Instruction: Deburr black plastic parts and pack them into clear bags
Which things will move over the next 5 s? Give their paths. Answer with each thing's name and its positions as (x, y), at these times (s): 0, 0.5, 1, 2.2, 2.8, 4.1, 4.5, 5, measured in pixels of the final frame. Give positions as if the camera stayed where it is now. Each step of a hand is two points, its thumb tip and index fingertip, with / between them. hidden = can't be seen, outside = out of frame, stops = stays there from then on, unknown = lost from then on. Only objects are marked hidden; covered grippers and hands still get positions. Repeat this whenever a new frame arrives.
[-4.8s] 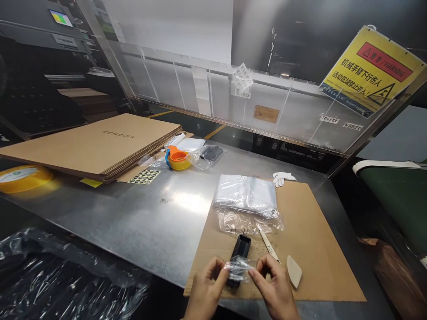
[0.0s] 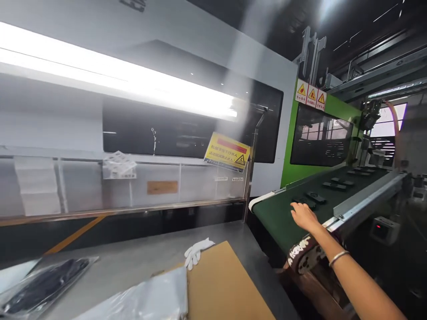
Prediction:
black plastic housing: (304, 203) (284, 211) outside hidden hidden hidden hidden hidden
right hand: (290, 211)/(290, 208) (281, 219)/(284, 216) outside outside unknown

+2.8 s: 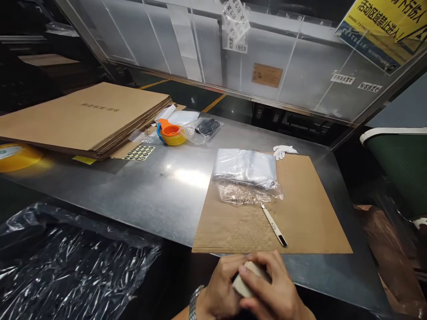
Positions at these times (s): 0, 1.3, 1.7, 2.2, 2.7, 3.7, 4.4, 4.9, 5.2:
black plastic housing: hidden (239, 255) (245, 285) (248, 294) (250, 305) (244, 266) (237, 260) (234, 264) (239, 259)
beige wedge sponge: (248, 278) (270, 278) (260, 257) (270, 268) (268, 266) (262, 284) (285, 247) (296, 237) (302, 232)
left hand: (256, 289)/(257, 285) (230, 223)/(245, 220) (242, 242)/(266, 276) (247, 250)/(265, 290) (255, 257)/(268, 303) (243, 233)/(255, 232) (235, 228)/(247, 222) (234, 231)/(243, 222) (236, 232)/(239, 222)
right hand: (257, 305)/(249, 271) (273, 290)/(267, 265) (260, 265)/(251, 249) (274, 279)/(261, 264) (273, 277)/(257, 264) (263, 298)/(254, 280) (287, 254)/(286, 239) (284, 232)/(286, 219) (242, 264)/(242, 240)

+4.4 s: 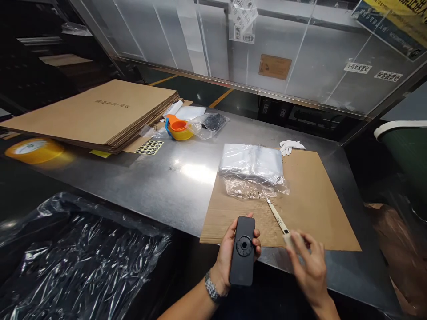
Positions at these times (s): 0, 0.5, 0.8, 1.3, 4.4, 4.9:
black plastic housing: (244, 251) (241, 255) (245, 250) (244, 253) (216, 232) (211, 232)
beige wedge sponge: (291, 241) (302, 232) (308, 227) stops
utility knife: (279, 220) (279, 220) (279, 220) (279, 220) (243, 271) (238, 274)
left hand: (240, 220)/(253, 215) (239, 223)/(249, 216) (242, 224)/(245, 215) (240, 226)/(259, 230) (193, 224)/(214, 209) (187, 229)/(206, 209)
right hand: (293, 247)/(291, 233) (289, 226)/(292, 214) (248, 255)/(248, 232) (253, 254)/(248, 257) (251, 280)/(244, 271) (253, 276)/(243, 265)

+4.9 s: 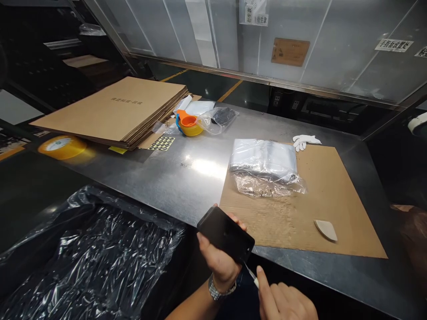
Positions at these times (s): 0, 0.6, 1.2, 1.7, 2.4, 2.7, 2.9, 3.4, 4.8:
black plastic housing: (225, 234) (233, 233) (239, 236) (240, 238) (242, 240) (245, 242) (246, 243) (245, 238) (266, 259)
utility knife: (256, 281) (272, 266) (274, 273) (273, 273) (276, 273) (275, 274) (275, 273) (272, 295) (280, 249)
left hand: (201, 230)/(219, 209) (213, 217)/(239, 217) (223, 215)/(247, 223) (223, 216)/(247, 222) (227, 215)/(249, 222) (233, 214)/(255, 224) (233, 214)/(255, 222) (226, 226)/(246, 216) (263, 233)/(279, 254)
right hand: (270, 281)/(259, 269) (283, 275)/(273, 256) (280, 281)/(272, 260) (278, 280)/(274, 260) (283, 280)/(278, 260) (282, 279)/(277, 273) (282, 281)/(277, 273) (267, 277)/(263, 305) (263, 256)/(276, 256)

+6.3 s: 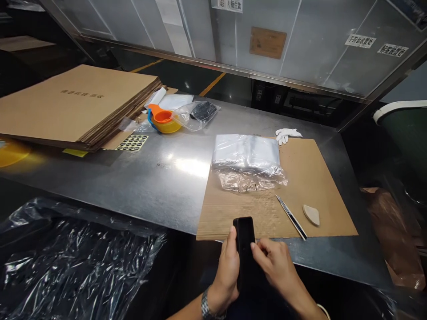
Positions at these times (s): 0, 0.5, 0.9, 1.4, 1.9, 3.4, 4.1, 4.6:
black plastic housing: (245, 252) (245, 254) (244, 250) (244, 246) hidden (244, 215) stops
clear plastic bag: hidden hidden hidden hidden hidden (257, 189) (249, 197) (235, 203)
right hand: (253, 243)/(261, 261) (261, 219)/(257, 225) (252, 231)/(252, 236) (254, 217)/(258, 234) (264, 200)/(259, 199) (262, 190)/(262, 198) (255, 197)/(257, 202) (249, 214)/(251, 215)

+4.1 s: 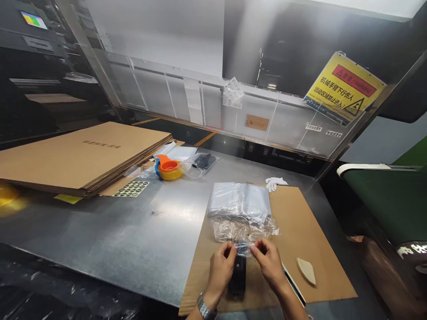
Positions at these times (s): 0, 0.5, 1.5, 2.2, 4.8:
black plastic housing: (238, 270) (238, 269) (247, 298) (266, 301) hidden
clear plastic bag: (243, 249) (229, 256) (237, 274) (268, 285) hidden
left hand: (241, 246)/(240, 256) (221, 254)/(227, 250) (248, 294)/(252, 294) (262, 288)/(266, 298) unknown
right hand: (249, 248)/(251, 255) (243, 271)/(244, 272) (255, 312)/(252, 310) (277, 296)/(278, 316) outside

